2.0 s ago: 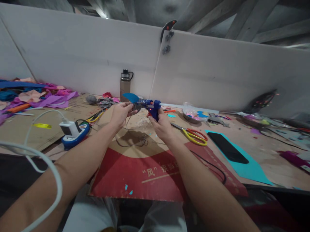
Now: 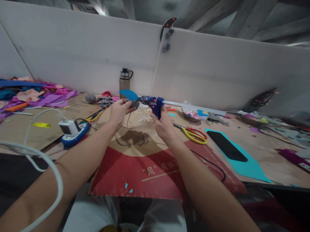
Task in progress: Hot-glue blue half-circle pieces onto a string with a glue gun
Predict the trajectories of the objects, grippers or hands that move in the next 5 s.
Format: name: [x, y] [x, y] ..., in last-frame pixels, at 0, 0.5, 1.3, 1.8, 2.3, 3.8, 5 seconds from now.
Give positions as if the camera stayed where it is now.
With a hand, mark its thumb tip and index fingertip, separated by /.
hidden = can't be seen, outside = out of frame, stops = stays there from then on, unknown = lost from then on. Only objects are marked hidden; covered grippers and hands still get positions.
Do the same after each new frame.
blue hot glue gun: [155, 104] [153, 105] [155, 112] [150, 119] stops
blue and gray craft piece with string: [131, 98] [131, 98] [131, 99] [137, 101] [138, 102] [142, 104] [143, 105]
left hand: [133, 101]/[131, 103] [133, 101]/[131, 103] [131, 102]/[129, 102] [135, 105]/[135, 105] [139, 104]/[137, 105] [142, 106]/[139, 108] [145, 110]/[140, 108]
right hand: [152, 114]/[152, 104] [151, 115]/[151, 104] [152, 119]/[153, 118] [138, 111]/[143, 108] [147, 106]/[147, 107] [149, 107]/[152, 110] [150, 108]/[153, 112]

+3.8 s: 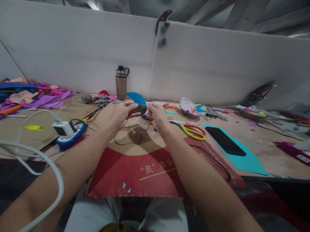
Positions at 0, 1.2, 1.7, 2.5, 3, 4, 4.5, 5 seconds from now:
blue hot glue gun: [149, 118] [149, 118] [149, 118] [149, 118] [149, 118] [149, 118] [149, 117] [153, 113]
blue and gray craft piece with string: [138, 102] [140, 103] [141, 105] [145, 106] [145, 106] [137, 99] [128, 93] [131, 95]
left hand: [138, 104]/[136, 106] [141, 108]/[136, 106] [144, 111]/[142, 108] [141, 107]/[142, 107] [141, 107]/[140, 105] [131, 99]/[130, 99] [122, 97]/[121, 96] [124, 97]/[124, 96]
right hand: [146, 105]/[149, 108] [146, 106]/[150, 109] [144, 106]/[143, 108] [144, 106]/[142, 107] [143, 107]/[140, 107] [136, 115]/[133, 118] [144, 115]/[144, 122] [154, 119]/[154, 120]

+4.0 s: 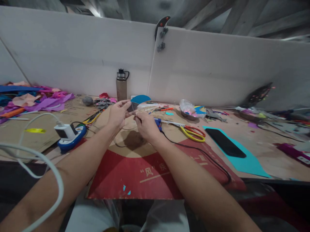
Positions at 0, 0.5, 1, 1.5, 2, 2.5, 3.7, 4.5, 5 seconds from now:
blue hot glue gun: [157, 122] [149, 119] [154, 115] [156, 101] [150, 105] [149, 106] [151, 105] [153, 104] [152, 117]
blue and gray craft piece with string: [138, 101] [129, 96] [132, 97] [130, 100] [134, 102] [133, 101] [133, 99] [132, 98] [135, 99]
left hand: [131, 102]/[130, 102] [122, 100]/[122, 99] [125, 100]/[124, 99] [126, 102]/[125, 101] [130, 103]/[130, 102] [130, 103]/[130, 102] [128, 100]/[126, 100] [126, 100]/[125, 99] [129, 101]/[128, 100]
right hand: [136, 117]/[133, 120] [144, 117]/[144, 124] [154, 122]/[154, 122] [152, 112]/[152, 103] [147, 115]/[146, 109] [147, 116]/[146, 110] [149, 115]/[149, 106] [150, 114]/[150, 105] [151, 120]/[154, 122]

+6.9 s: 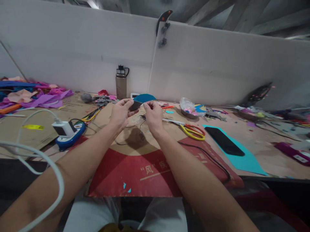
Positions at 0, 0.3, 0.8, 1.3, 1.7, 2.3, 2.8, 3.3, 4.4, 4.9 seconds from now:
blue hot glue gun: [144, 117] [144, 117] [144, 117] [144, 117] [144, 117] [144, 117] [144, 117] [144, 117] [154, 121] [159, 107]
blue and gray craft piece with string: [140, 101] [141, 101] [141, 100] [143, 101] [144, 101] [144, 102] [138, 102] [139, 101] [122, 95] [124, 95]
left hand: [133, 100]/[132, 101] [134, 101]/[133, 101] [134, 101]/[135, 101] [138, 102]/[139, 102] [139, 103]/[139, 103] [144, 111]/[145, 106] [141, 106]/[140, 108] [140, 105]/[137, 106] [121, 97]/[119, 97] [125, 98]/[122, 99]
right hand: [145, 102]/[144, 105] [146, 102]/[145, 104] [144, 102]/[145, 105] [147, 102]/[149, 106] [145, 103]/[147, 106] [145, 104]/[143, 106] [142, 107]/[140, 107] [145, 105]/[146, 106] [157, 116]/[159, 123] [157, 116]/[158, 113]

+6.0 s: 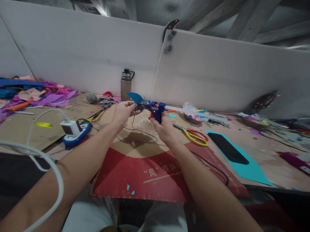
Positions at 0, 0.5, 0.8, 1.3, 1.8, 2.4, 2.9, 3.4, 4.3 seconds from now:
blue hot glue gun: [157, 109] [159, 109] [161, 108] [161, 108] [161, 107] [157, 108] [161, 108] [161, 122] [169, 125]
right hand: [151, 118]/[152, 113] [154, 117]/[154, 110] [155, 116]/[156, 113] [156, 116]/[157, 111] [155, 117]/[155, 112] [152, 118]/[152, 113] [156, 117]/[157, 112] [159, 124]/[166, 126] [150, 107]/[151, 109]

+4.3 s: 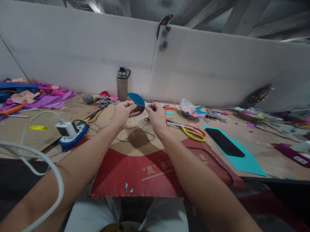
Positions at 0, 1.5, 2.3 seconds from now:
blue and gray craft piece with string: [137, 102] [139, 105] [145, 106]
left hand: [137, 105]/[136, 105] [140, 106]/[139, 108] [143, 108]/[143, 108]

